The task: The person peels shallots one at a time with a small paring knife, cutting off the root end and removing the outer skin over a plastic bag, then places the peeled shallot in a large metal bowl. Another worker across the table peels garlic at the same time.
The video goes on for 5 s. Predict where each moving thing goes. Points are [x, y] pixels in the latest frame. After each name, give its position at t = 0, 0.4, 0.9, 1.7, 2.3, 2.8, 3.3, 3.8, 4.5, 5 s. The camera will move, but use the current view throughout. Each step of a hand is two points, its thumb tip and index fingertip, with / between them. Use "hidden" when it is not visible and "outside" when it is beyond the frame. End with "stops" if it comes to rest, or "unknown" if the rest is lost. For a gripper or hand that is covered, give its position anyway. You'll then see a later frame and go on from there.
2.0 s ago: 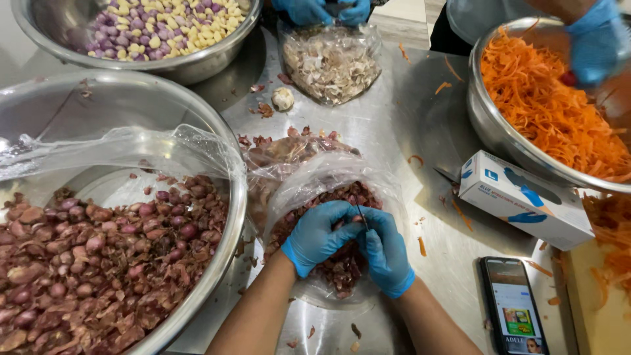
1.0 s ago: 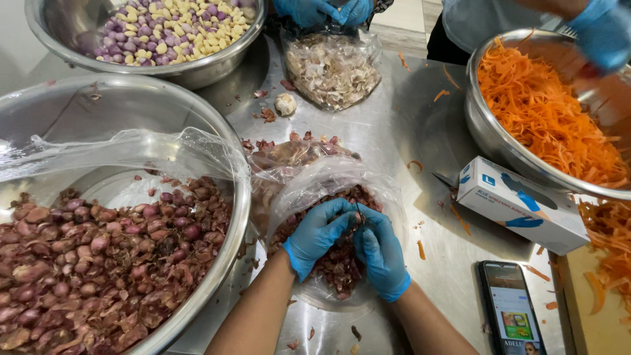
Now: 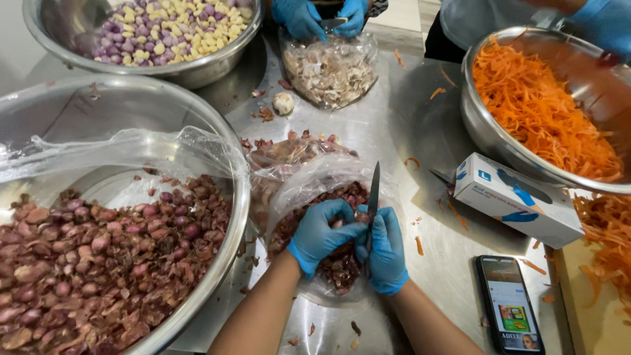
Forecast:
small paring knife: [373, 201] [371, 199] [374, 199] [358, 206] [346, 212] [353, 205] [351, 202] [348, 199] [345, 203] [353, 199]
small purple shallot: [362, 219] [361, 220] [358, 214] [344, 206] [343, 205] [343, 206] [351, 200] [344, 197] [341, 199] [347, 199]
left hand: [365, 223]/[353, 222] [369, 226]/[356, 220] [362, 218]/[357, 208] [345, 210]/[346, 205] [344, 211]/[342, 207] [343, 209]/[345, 203] [350, 205]/[351, 202] [346, 204]/[344, 197] [344, 204]/[342, 203] [349, 206]/[356, 201]
right hand: [377, 217]/[364, 216] [374, 221]/[365, 219] [378, 218]/[368, 222] [365, 223]/[363, 194] [353, 231]/[350, 198] [361, 227]/[351, 202] [358, 224]/[359, 193] [356, 228]/[355, 196] stops

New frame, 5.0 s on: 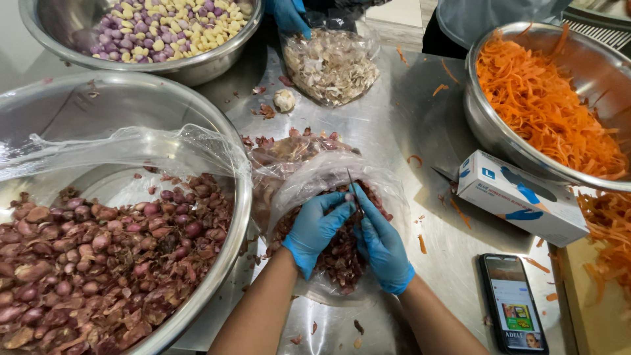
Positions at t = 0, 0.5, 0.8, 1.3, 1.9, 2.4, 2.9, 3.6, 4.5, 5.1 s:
small paring knife: [355, 197] [351, 200] [358, 199] [362, 195] [355, 203] [353, 197] [355, 206] [387, 207] [387, 209] [393, 202]
small purple shallot: [349, 197] [344, 197] [344, 200] [348, 198] [349, 196] [352, 200] [354, 204] hidden hidden [363, 214]
left hand: [351, 204]/[358, 199] [344, 204]/[350, 196] [340, 205]/[348, 195] [342, 204]/[345, 199] [342, 203]/[344, 197] [347, 203]/[350, 198] [347, 204]/[353, 205] [362, 220]/[370, 215] [357, 211]/[361, 213] [360, 214]/[364, 207]
right hand: [360, 223]/[355, 194] [361, 225]/[353, 198] [367, 221]/[354, 200] [372, 217]/[359, 197] [358, 224]/[356, 191] [359, 221]/[358, 191] [366, 224]/[365, 195] [371, 222]/[370, 217] [364, 224]/[363, 216] [374, 215]/[371, 216]

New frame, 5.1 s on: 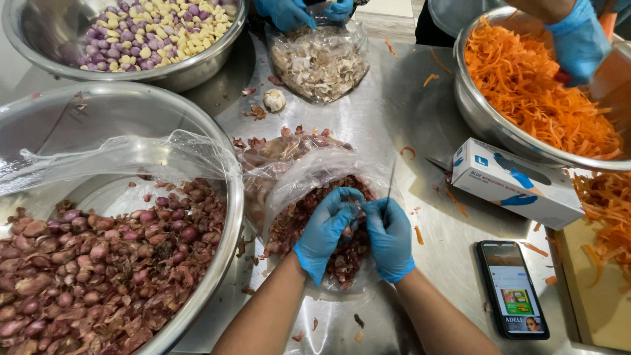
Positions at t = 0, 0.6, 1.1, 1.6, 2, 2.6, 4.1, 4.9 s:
small paring knife: [388, 194] [387, 195] [396, 199] [388, 195] [372, 201] hidden [355, 213] [361, 214]
small purple shallot: [359, 208] [355, 210] [352, 205] [349, 199] hidden hidden hidden hidden
small pinkish shallot: hidden hidden hidden [337, 219] [339, 212] [341, 203] [359, 210] [360, 217]
left hand: [355, 209]/[359, 202] [357, 212]/[354, 207] [357, 208]/[360, 209] [343, 195]/[349, 199] [354, 198]/[360, 203] [342, 178]/[355, 188] [352, 214]/[351, 203] [355, 217]/[354, 211]
right hand: [370, 209]/[367, 209] [360, 216]/[359, 214] [367, 215]/[369, 213] [377, 207]/[371, 192] [359, 212]/[360, 191] [209, 41]/outside [363, 227]/[367, 198] [365, 228]/[364, 208]

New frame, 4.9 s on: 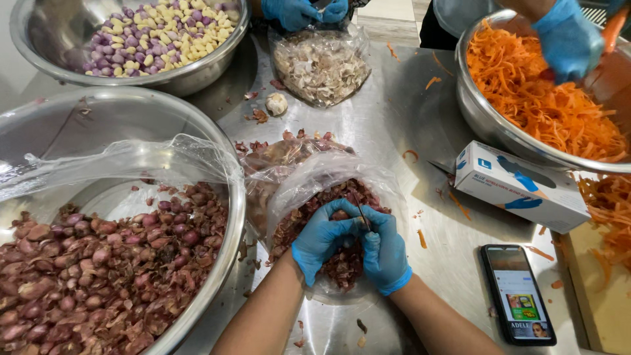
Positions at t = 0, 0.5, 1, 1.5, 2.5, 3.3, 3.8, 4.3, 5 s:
small paring knife: [364, 218] [377, 203] [387, 194] [390, 195] hidden [380, 190] [355, 202] [357, 207] [359, 209]
small pinkish shallot: [363, 221] [365, 224] [372, 212] [365, 211] [346, 205] [348, 199] [350, 205] [350, 202] [352, 208]
left hand: [357, 221]/[356, 215] [363, 225]/[357, 217] [369, 217]/[364, 207] [369, 215]/[367, 207] [350, 207]/[346, 204] [349, 203]/[352, 199] [353, 208]/[352, 205] [353, 207]/[353, 201] [357, 211]/[351, 210]
right hand: [367, 232]/[366, 212] [382, 220]/[369, 219] [389, 214]/[377, 212] [397, 210]/[375, 206] [360, 223]/[353, 193] [383, 209]/[374, 186] [366, 222]/[357, 193] [368, 226]/[365, 191] [364, 223]/[359, 195]

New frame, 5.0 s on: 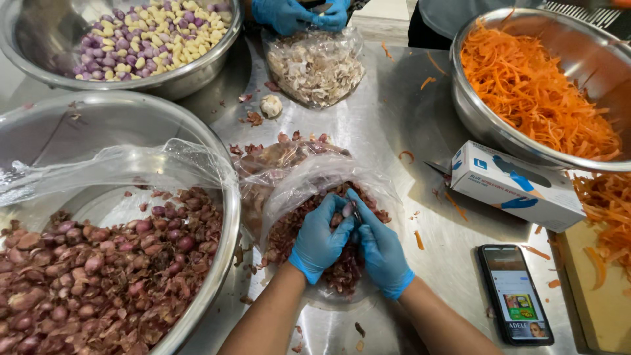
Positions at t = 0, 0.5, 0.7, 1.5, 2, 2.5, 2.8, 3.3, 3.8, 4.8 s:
small paring knife: [355, 211] [348, 205] [354, 211] [357, 201] [344, 207] [346, 204] [348, 205] [349, 212] [364, 194] [362, 196]
small pinkish shallot: [348, 210] [344, 209] [349, 215] [350, 209] [344, 199] [343, 199] [340, 198] [345, 205] [351, 203] [350, 199]
reddish-brown unpeeled shallot: [336, 219] [334, 219] [337, 224] [331, 214] [328, 208] [328, 209] [324, 206] [324, 209] [331, 211] [331, 210]
left hand: [353, 213]/[348, 212] [350, 214]/[346, 208] [356, 222]/[351, 215] [349, 214]/[348, 200] [345, 202]/[348, 197] [343, 208]/[344, 199] [341, 201]/[345, 195] [347, 213]/[343, 200] [351, 211]/[353, 195] [349, 206]/[351, 197]
right hand: [361, 224]/[356, 197] [360, 226]/[355, 195] [364, 225]/[356, 203] [365, 224]/[357, 196] [359, 231]/[355, 195] [357, 228]/[353, 199] [362, 225]/[353, 199] [361, 232]/[356, 197] [373, 219]/[364, 195] [373, 216]/[359, 198]

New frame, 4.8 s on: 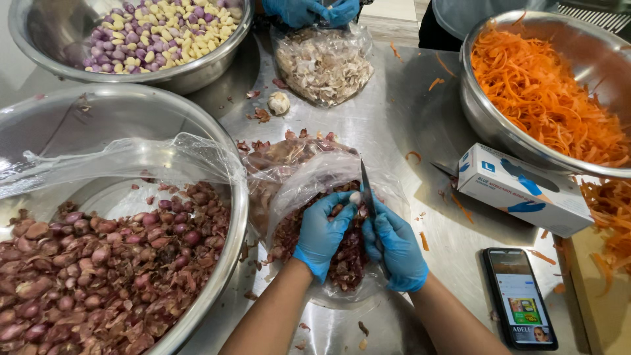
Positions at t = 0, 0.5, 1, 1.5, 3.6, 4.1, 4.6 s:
small paring knife: [368, 195] [371, 200] [374, 198] [352, 206] [360, 177] [370, 183] [335, 215]
reddish-brown unpeeled shallot: [337, 209] [335, 208] [334, 208] [335, 208] hidden [313, 195] hidden
pink unpeeled shallot: hidden hidden hidden hidden hidden [306, 212] [344, 219]
right hand: [379, 216]/[365, 198] [385, 217]/[362, 205] [384, 219]/[370, 196] [368, 230]/[363, 196] [370, 201]/[356, 187] [367, 210]/[360, 196] [357, 235]/[353, 210]

